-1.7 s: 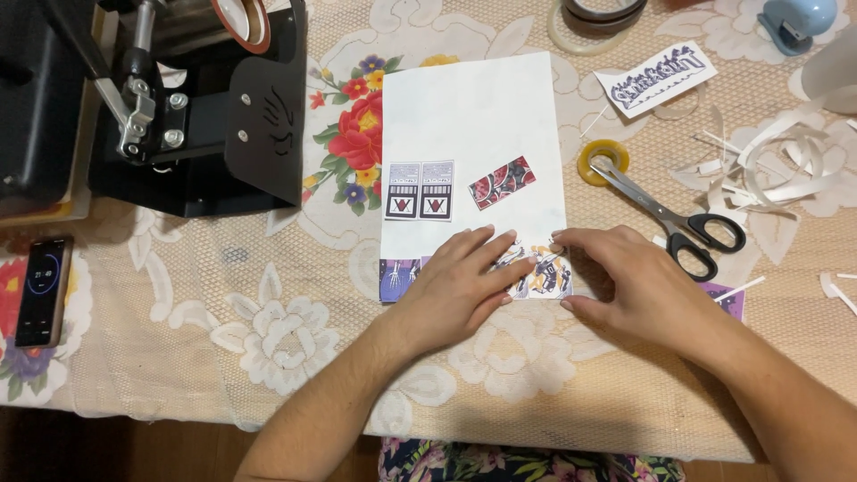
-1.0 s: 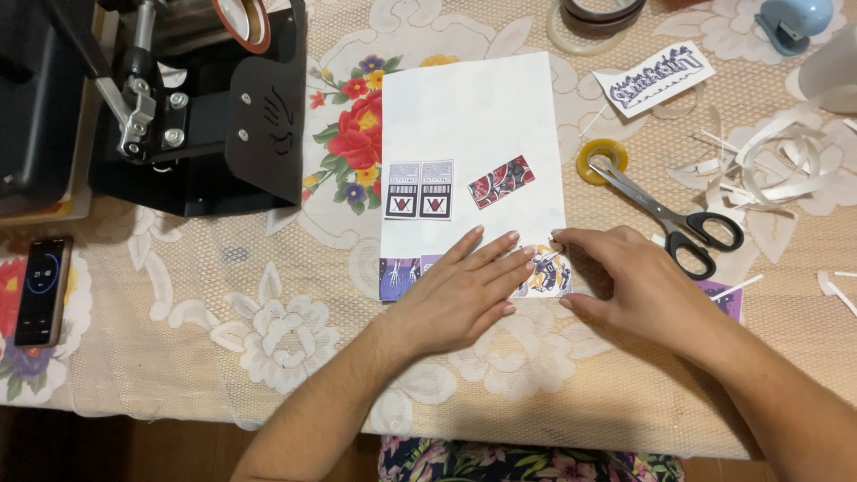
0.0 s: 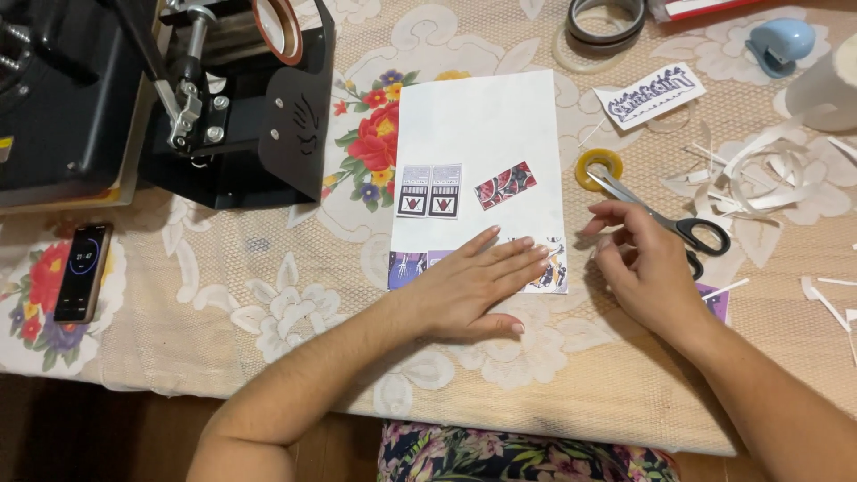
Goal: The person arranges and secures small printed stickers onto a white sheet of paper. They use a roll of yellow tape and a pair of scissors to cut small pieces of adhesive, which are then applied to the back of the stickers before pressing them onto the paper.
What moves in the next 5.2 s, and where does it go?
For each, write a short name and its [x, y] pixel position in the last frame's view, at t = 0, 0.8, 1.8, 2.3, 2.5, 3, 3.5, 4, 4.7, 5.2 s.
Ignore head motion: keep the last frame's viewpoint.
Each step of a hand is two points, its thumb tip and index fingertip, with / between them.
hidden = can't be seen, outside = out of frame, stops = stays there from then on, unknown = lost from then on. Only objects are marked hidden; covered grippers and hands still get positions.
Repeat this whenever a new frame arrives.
yellow tape roll: [599, 170] [599, 170] [599, 170] [599, 170] [599, 170] [599, 170] [597, 170] [586, 192] [575, 220] [554, 217]
black-handled scissors: [659, 220] [659, 220] [659, 220] [649, 193] [666, 182] [687, 167] [658, 154] [605, 130] stops
left hand: [525, 332]/[548, 262] [345, 225]/[377, 149] [388, 208]/[374, 177] [376, 198]/[376, 182] [381, 201]/[385, 191] [374, 202]/[380, 191] [369, 199]/[373, 189] [435, 223]/[446, 212] [522, 233]/[528, 193] [515, 241]/[510, 208]
right hand: [606, 244]/[594, 215] [546, 288]/[542, 233] [653, 189]/[672, 171] [651, 201]/[662, 186] [670, 189]/[684, 175] [681, 183]/[694, 163] [634, 195]/[598, 177] [597, 215]/[592, 202] [561, 250]/[574, 219] [563, 289]/[609, 226]

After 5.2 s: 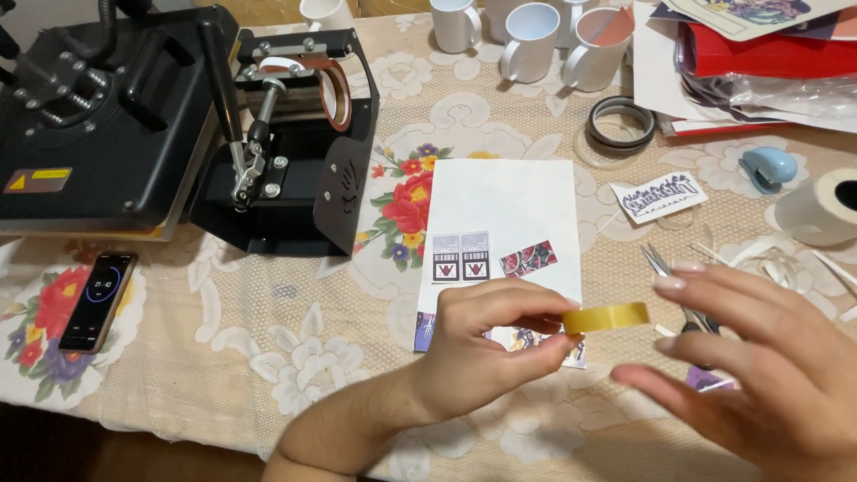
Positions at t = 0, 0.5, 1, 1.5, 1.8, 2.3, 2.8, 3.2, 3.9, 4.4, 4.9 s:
yellow tape roll: [605, 317] [606, 322] [600, 326] [607, 330] [602, 328] [601, 336] [603, 335] [606, 339] [612, 347] [602, 346] [592, 337]
left hand: [576, 339]/[575, 311] [572, 331]/[580, 303] [575, 335]/[584, 308] [583, 336]/[589, 303] [574, 334]/[579, 307] [572, 339]/[576, 310] [576, 340]/[589, 305] [575, 338]/[587, 314] [577, 340]/[595, 320] [578, 346]/[593, 323] [572, 342]/[581, 311]
right hand: [615, 386]/[666, 339] [630, 337]/[652, 290] [598, 352]/[644, 286] [607, 338]/[615, 315] [606, 345]/[618, 306] [616, 351]/[619, 324] [607, 347]/[612, 321] [601, 347]/[639, 304] [592, 358]/[654, 303] [584, 360]/[630, 319] [596, 358]/[619, 325]

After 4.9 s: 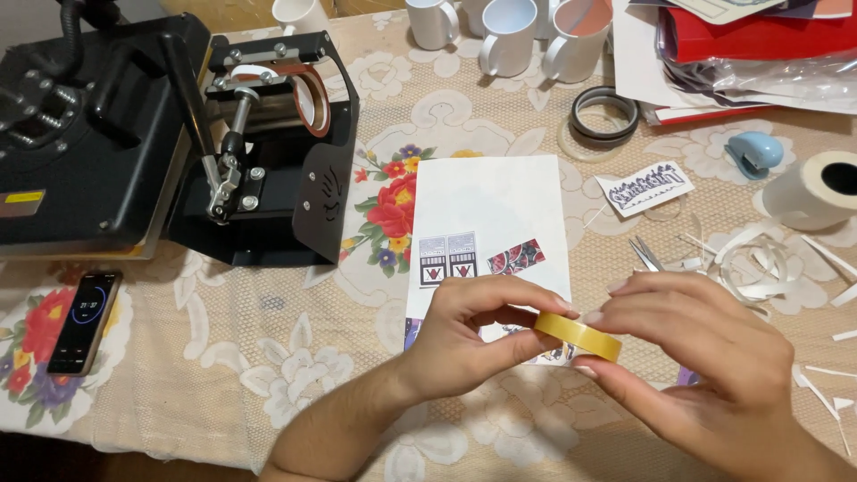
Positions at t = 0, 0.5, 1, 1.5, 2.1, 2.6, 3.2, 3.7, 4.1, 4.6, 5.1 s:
yellow tape roll: [577, 336] [592, 335] [595, 328] [597, 338] [605, 384] [602, 384] [617, 362] [607, 353] [593, 355] [606, 360] [616, 364]
left hand: [556, 343]/[563, 311] [550, 347]/[550, 320] [553, 346]/[551, 326] [533, 322]/[533, 317] [529, 378]/[587, 368] [544, 367]/[566, 370] [542, 356]/[547, 330] [556, 342]/[559, 327] [550, 340]/[547, 326] [535, 321]/[551, 324] [514, 325]/[540, 316]
right hand: [580, 358]/[602, 323] [587, 348]/[606, 340] [585, 355]/[595, 342] [589, 351]/[608, 337] [599, 392]/[587, 356] [592, 392]/[579, 363] [597, 376]/[616, 339] [590, 353]/[605, 340] [582, 362]/[596, 345] [602, 378]/[620, 349] [597, 380]/[622, 343]

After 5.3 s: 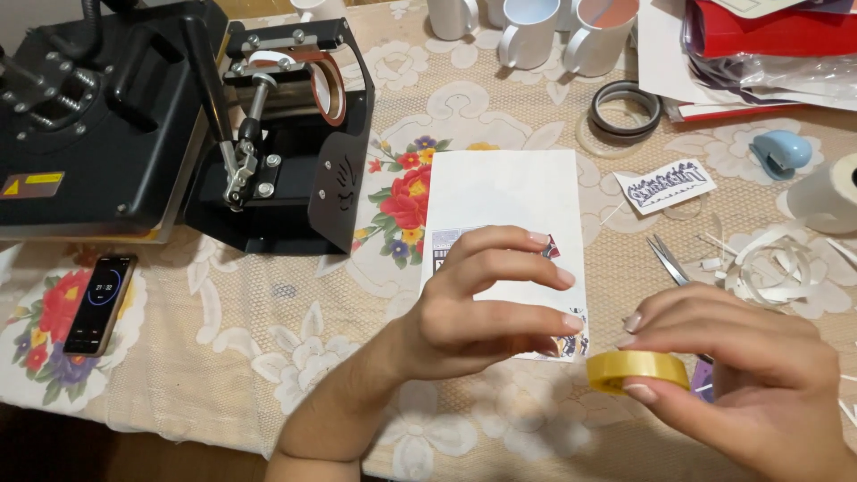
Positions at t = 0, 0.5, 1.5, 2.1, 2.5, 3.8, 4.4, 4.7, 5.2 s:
yellow tape roll: [637, 372] [627, 371] [602, 338] [644, 328] [645, 328] [670, 290] [674, 294] [674, 299] [660, 275]
black-handled scissors: [680, 278] [680, 278] [680, 278] [709, 302] [767, 340] [792, 342] [789, 343] [766, 334] [692, 308]
left hand: [554, 342]/[573, 321] [549, 359]/[573, 359] [610, 296]/[608, 305] [640, 311]/[636, 311] [616, 278]/[648, 300] [675, 243]/[683, 272] [676, 247]/[686, 274] [718, 275]/[711, 279] [654, 361]/[655, 351]
right hand: [623, 385]/[633, 351] [618, 382]/[618, 348] [713, 322]/[701, 260] [710, 333]/[711, 293] [766, 388]/[760, 341] [770, 390]/[788, 340] [769, 389]/[784, 340] [744, 373]/[764, 339] [712, 348]/[699, 306]

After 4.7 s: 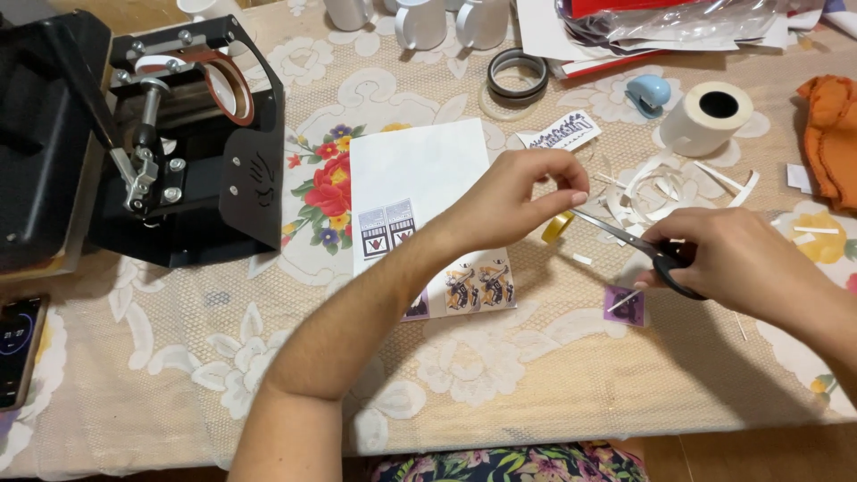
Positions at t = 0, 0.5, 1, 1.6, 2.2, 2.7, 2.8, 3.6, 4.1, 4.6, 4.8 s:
yellow tape roll: [557, 226] [545, 205] stops
black-handled scissors: [637, 244] [588, 237] [560, 223] stops
small piece of clear tape: hidden hidden [503, 319] [505, 306] [530, 281] [504, 301] [503, 299] [491, 299] [489, 287] [480, 289] [478, 292]
left hand: [584, 197]/[581, 202] [513, 264]/[513, 255] [515, 332]/[487, 308] [484, 332]/[492, 307] [438, 306]/[452, 301] [445, 302]/[456, 334] [446, 303]/[456, 325] [456, 312]/[465, 324] [459, 309]/[474, 296] [475, 289]/[457, 223] [471, 292]/[468, 204]
right hand: [637, 286]/[649, 254] [614, 273]/[599, 239] [551, 319]/[526, 334] [536, 301]/[520, 306] [540, 288]/[538, 288] [525, 299]/[511, 316] [525, 296]/[509, 315] [507, 305]/[492, 299] [504, 295]/[498, 290] [500, 294]/[492, 276] [498, 288]/[488, 280]

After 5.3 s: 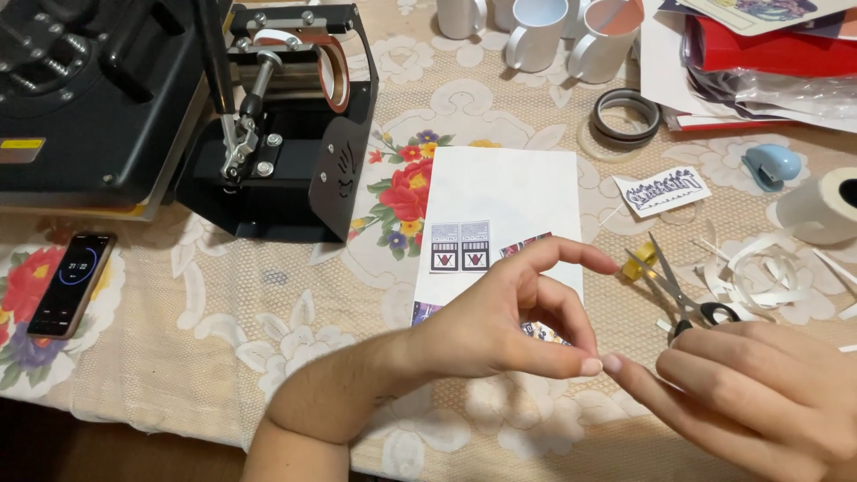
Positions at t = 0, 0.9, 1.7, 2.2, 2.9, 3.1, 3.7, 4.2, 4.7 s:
purple and black double label sticker: [461, 248] hidden [459, 245] [527, 309] [495, 312] [498, 320] [502, 325] [526, 351] [526, 328]
small piece of clear tape: [601, 363] [651, 288] hidden hidden hidden hidden hidden hidden hidden
left hand: [594, 367]/[615, 273] [522, 228]/[519, 219] [456, 236]/[455, 223] [490, 339]/[493, 327] [472, 329]/[499, 302] [474, 339]/[501, 322] [477, 345]/[506, 321] [459, 342]/[455, 292] [509, 327]/[510, 317]
right hand: [677, 406]/[619, 358] [669, 336]/[666, 294] [609, 327]/[608, 294] [566, 318]/[581, 246] [502, 379]/[517, 337] [497, 373]/[518, 340] [490, 368]/[514, 341] [524, 403]/[544, 340] [528, 352]/[528, 324]

